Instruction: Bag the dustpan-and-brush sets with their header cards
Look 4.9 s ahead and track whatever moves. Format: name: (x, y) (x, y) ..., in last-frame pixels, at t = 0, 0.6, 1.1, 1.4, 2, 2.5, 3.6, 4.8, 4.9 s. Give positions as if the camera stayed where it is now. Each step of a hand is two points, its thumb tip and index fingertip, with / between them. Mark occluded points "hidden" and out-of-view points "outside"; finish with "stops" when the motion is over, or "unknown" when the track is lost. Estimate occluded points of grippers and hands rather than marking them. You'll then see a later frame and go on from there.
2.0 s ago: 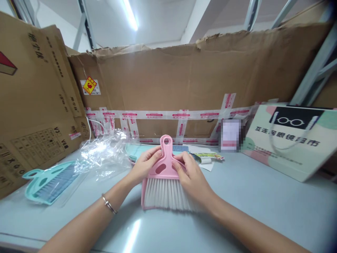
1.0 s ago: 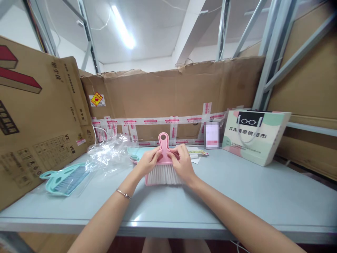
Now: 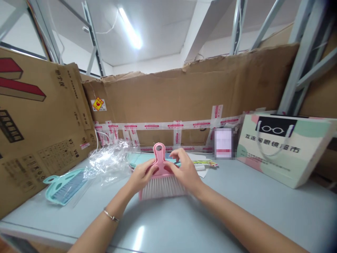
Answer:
pink dustpan and brush set: (161, 176) (156, 173) (157, 173) (160, 179) (161, 179) (156, 168) (157, 172) stops
yellow-green header card: (205, 164) (205, 164) (205, 164) (205, 164) (205, 158) (157, 190) (196, 165) (162, 184) (163, 180)
left hand: (156, 165)/(158, 170) (153, 164)/(160, 160) (155, 163)/(160, 165) (155, 169)/(156, 158) (154, 169)/(157, 169) (149, 164)/(156, 163) (148, 163)/(152, 163) (156, 178)/(156, 166) (155, 177)/(155, 165)
right hand: (167, 161)/(169, 158) (155, 157)/(154, 156) (155, 156)/(154, 158) (197, 155)/(193, 148) (210, 155)/(205, 149) (166, 184)/(155, 178) (190, 167)/(187, 151) (163, 180)/(168, 176) (171, 164)/(174, 163)

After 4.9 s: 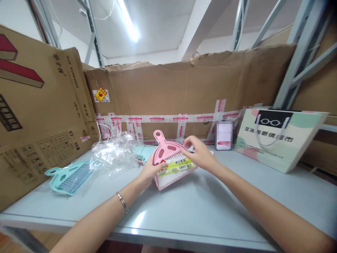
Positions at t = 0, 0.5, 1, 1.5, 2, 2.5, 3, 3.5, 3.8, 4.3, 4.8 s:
pink dustpan and brush set: (170, 159) (165, 149) (178, 150) (174, 157) (173, 161) (180, 153) (178, 155) (178, 160) (174, 158) (177, 147) (176, 141)
yellow-green header card: (175, 167) (172, 153) (184, 156) (179, 161) (179, 165) (182, 157) (182, 160) (182, 164) (178, 159) (180, 149) (179, 147)
clear plastic bag: (114, 153) (114, 153) (114, 153) (113, 152) (156, 137) (175, 137) (177, 143) (177, 151) (174, 153) (177, 154) (177, 147)
left hand: (169, 163)/(166, 153) (163, 153)/(160, 146) (178, 159)/(172, 145) (127, 147)/(126, 146) (156, 149)/(157, 148) (164, 158)/(169, 158) (174, 159)/(172, 152) (174, 164)/(172, 154) (168, 155)/(168, 156) (165, 152)/(165, 160) (164, 154)/(163, 152)
right hand: (183, 150)/(187, 150) (192, 155)/(190, 153) (185, 156)/(185, 153) (183, 160)/(183, 157) (181, 162)/(181, 159) (185, 157)/(186, 154) (183, 160)/(185, 156) (189, 152)/(191, 152) (189, 158)/(185, 155) (190, 155)/(192, 154) (191, 153)/(189, 152)

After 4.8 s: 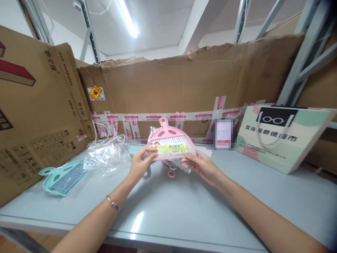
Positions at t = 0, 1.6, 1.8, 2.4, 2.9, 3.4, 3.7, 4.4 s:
pink dustpan and brush set: (170, 141) hidden (262, 175) (270, 181) stops
yellow-green header card: (170, 148) hidden (269, 186) (296, 200) stops
clear plastic bag: (170, 148) hidden (264, 179) (280, 191) stops
teal dustpan: (137, 150) (137, 150) (141, 155) (142, 159) (162, 158) (141, 144) (140, 142) (162, 173)
teal brush with blue bristles: hidden (173, 155) (173, 155) (173, 155) (173, 154) (173, 154) (174, 147) (167, 166)

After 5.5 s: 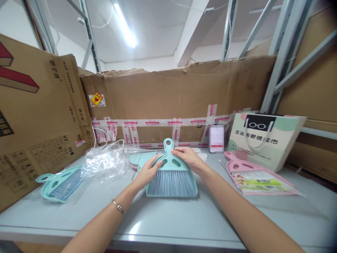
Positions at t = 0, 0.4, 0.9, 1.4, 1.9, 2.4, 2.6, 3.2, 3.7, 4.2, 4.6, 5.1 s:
teal dustpan: (171, 175) (165, 169) (161, 165) (159, 162) (157, 161) (156, 153) (155, 152) (155, 153) (166, 156) (167, 156) (159, 163) (162, 161)
teal brush with blue bristles: (171, 171) (165, 166) (159, 161) (157, 159) (154, 157) (153, 150) (153, 149) (152, 149) (162, 152) (164, 153) (156, 160) (159, 157)
yellow-green header card: (196, 155) (196, 155) (183, 144) (179, 148) (161, 152) (158, 154) (155, 155) (158, 156) (168, 158) (170, 157) (162, 163) (163, 159)
clear plastic bag: (105, 163) (105, 163) (105, 163) (105, 163) (105, 163) (105, 163) (105, 163) (105, 163) (105, 163) (103, 160) (112, 152) (142, 138)
left hand: (163, 160)/(166, 155) (157, 156)/(160, 151) (152, 152)/(153, 150) (149, 151)/(149, 148) (147, 150)/(149, 149) (139, 146)/(144, 146) (140, 145)/(144, 144) (150, 154)/(143, 144) (134, 149)/(128, 143) (123, 159)/(120, 156) (125, 151)/(128, 151) (151, 154)/(154, 153)
right hand: (173, 148)/(171, 150) (200, 153)/(205, 154) (181, 156)/(179, 155) (184, 147)/(182, 144) (171, 154)/(170, 142) (160, 171)/(161, 150) (161, 171)/(161, 149) (167, 160)/(179, 143) (169, 159)/(172, 157) (172, 158)/(175, 155) (166, 161)/(168, 162) (165, 161)/(166, 161)

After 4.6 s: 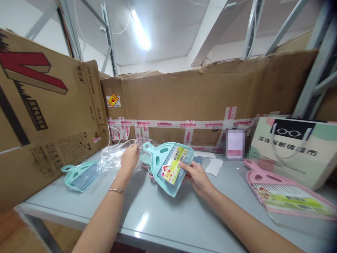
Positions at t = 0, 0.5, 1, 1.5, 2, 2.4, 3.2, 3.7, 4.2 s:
teal dustpan: (170, 164) (173, 162) (173, 161) (179, 154) (177, 155) (177, 160) (172, 150) (173, 150) (174, 148)
teal brush with blue bristles: (168, 161) (172, 158) (171, 157) (177, 150) (176, 152) (176, 157) (172, 148) (173, 148) (174, 145)
yellow-green header card: (174, 164) (176, 161) (176, 162) (182, 155) (178, 160) (176, 157) (171, 149) stops
clear plastic bag: (129, 149) (162, 140) (164, 141) (171, 141) (174, 144) (173, 151) (172, 155) (173, 155) (173, 151)
left hand: (138, 150)/(140, 150) (163, 155)/(167, 153) (163, 156)/(168, 154) (160, 149)/(142, 134) (172, 160)/(165, 148) (168, 159)/(164, 153) (161, 154)/(160, 161) (157, 161)/(159, 145) (161, 156)/(158, 157)
right hand: (178, 163)/(180, 164) (177, 163)/(178, 163) (179, 162)/(182, 161) (184, 160)/(189, 160) (191, 154)/(198, 152) (190, 154)/(187, 155) (186, 159)/(188, 162) (187, 156)/(190, 163) (186, 165)/(188, 146)

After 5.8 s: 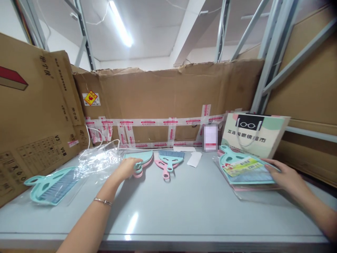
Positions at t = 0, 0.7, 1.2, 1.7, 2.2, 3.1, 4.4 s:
teal dustpan: (141, 157) (144, 149) (143, 196) (153, 155) (141, 147) (170, 177) (170, 178)
teal brush with blue bristles: (171, 157) (171, 157) (171, 157) (174, 154) (176, 150) (170, 171) (169, 174)
left hand: (134, 169)/(143, 163) (134, 154)/(139, 154) (129, 162)/(129, 170) (142, 150)/(141, 144) (129, 147)/(128, 141) (159, 158)/(164, 155) (161, 162)/(163, 160)

